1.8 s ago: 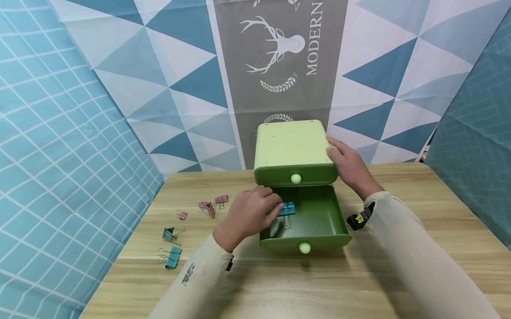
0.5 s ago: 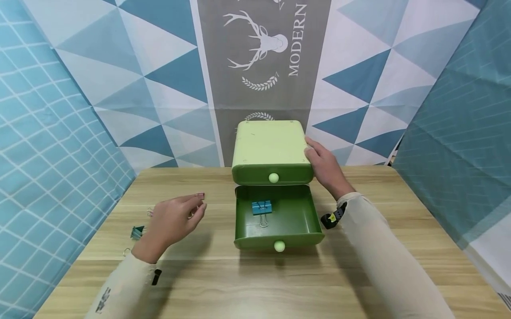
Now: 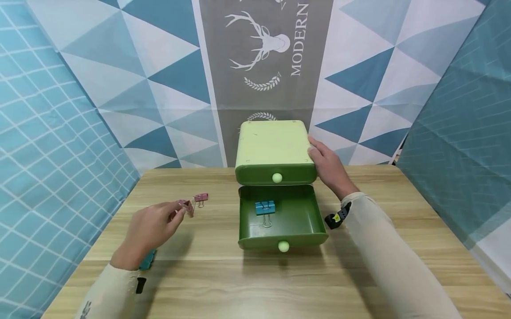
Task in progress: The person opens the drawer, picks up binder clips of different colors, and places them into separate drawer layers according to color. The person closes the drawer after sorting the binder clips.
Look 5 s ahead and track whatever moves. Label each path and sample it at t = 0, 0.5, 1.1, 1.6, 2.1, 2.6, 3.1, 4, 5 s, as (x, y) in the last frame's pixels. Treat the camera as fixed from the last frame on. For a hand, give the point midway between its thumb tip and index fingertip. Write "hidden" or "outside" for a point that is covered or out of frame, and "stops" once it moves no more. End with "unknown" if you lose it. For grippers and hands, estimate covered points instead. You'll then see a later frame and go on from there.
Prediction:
teal binder clip: (148, 261) (148, 261) (148, 261) (148, 261) (148, 261) (146, 259) (147, 260) (150, 251) (177, 227)
left hand: (175, 217) (156, 219) (136, 227) (133, 231) (137, 251) (137, 258) (129, 261) (135, 249) (161, 228)

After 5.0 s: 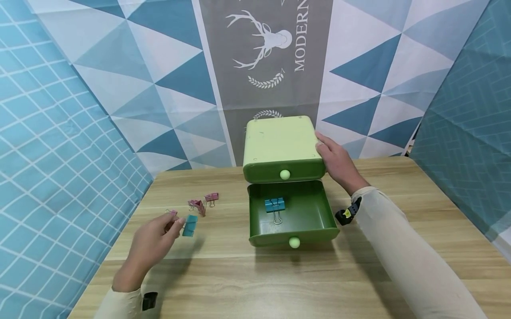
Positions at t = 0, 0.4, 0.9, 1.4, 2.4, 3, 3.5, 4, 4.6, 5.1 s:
teal binder clip: (189, 226) (209, 219) (235, 209) (262, 210) (286, 211) (293, 214) (293, 219) (294, 227) stops
left hand: (174, 228) (193, 221) (221, 212) (251, 211) (279, 209) (287, 212) (289, 214) (287, 213) (278, 210) (255, 210)

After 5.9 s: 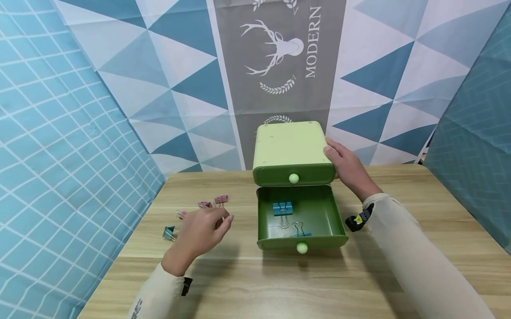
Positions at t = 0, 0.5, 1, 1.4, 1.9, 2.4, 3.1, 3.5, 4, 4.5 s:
dark teal binder clip: (169, 233) hidden hidden hidden hidden (170, 233) (167, 233) (167, 229) (177, 223) (194, 213)
left hand: (221, 225) (204, 225) (184, 224) (171, 223) (162, 226) (160, 230) (165, 236) (166, 232) (173, 221) (187, 213)

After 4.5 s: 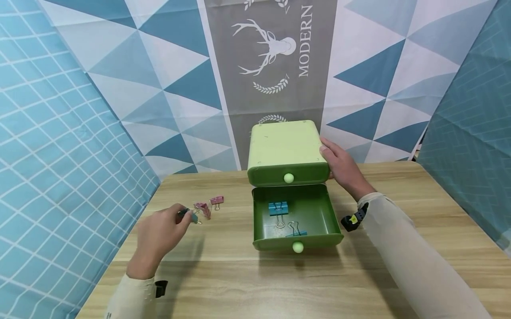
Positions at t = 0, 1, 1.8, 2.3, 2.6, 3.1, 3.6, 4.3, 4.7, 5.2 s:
dark teal binder clip: (189, 215) (227, 209) (265, 203) (279, 209) (284, 212) (286, 223) (283, 218) stops
green middle drawer: (296, 219) (296, 219) (296, 219) (296, 219) (296, 219) (296, 219) (296, 219) (296, 219) (295, 217) (292, 209)
left hand: (182, 216) (223, 210) (264, 211) (282, 214) (286, 216) (287, 218) (302, 252) (302, 259) (297, 249) (291, 227)

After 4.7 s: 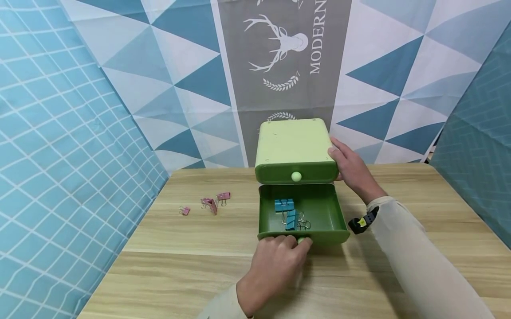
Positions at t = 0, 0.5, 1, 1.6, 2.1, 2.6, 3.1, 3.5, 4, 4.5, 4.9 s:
green middle drawer: (302, 215) (299, 208) (297, 200) stops
left hand: (303, 247) (297, 225) (296, 209) (296, 199) (295, 212) (295, 217) (296, 216) (298, 217) (299, 221) (299, 220) (296, 215)

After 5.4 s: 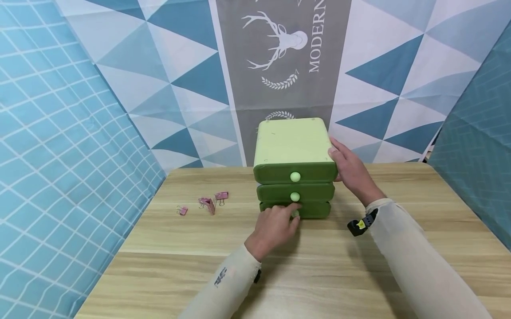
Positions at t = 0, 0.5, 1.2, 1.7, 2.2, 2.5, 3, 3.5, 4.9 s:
green bottom drawer: (296, 211) (297, 212) (297, 214) (296, 213) (296, 213) (296, 216) (296, 219) (296, 224) (296, 233)
left hand: (296, 214) (297, 216) (297, 219) (294, 216) (297, 221) (298, 227) (298, 234) (299, 245) (282, 262)
right hand: (328, 140) (328, 141) (322, 152) (321, 166) stops

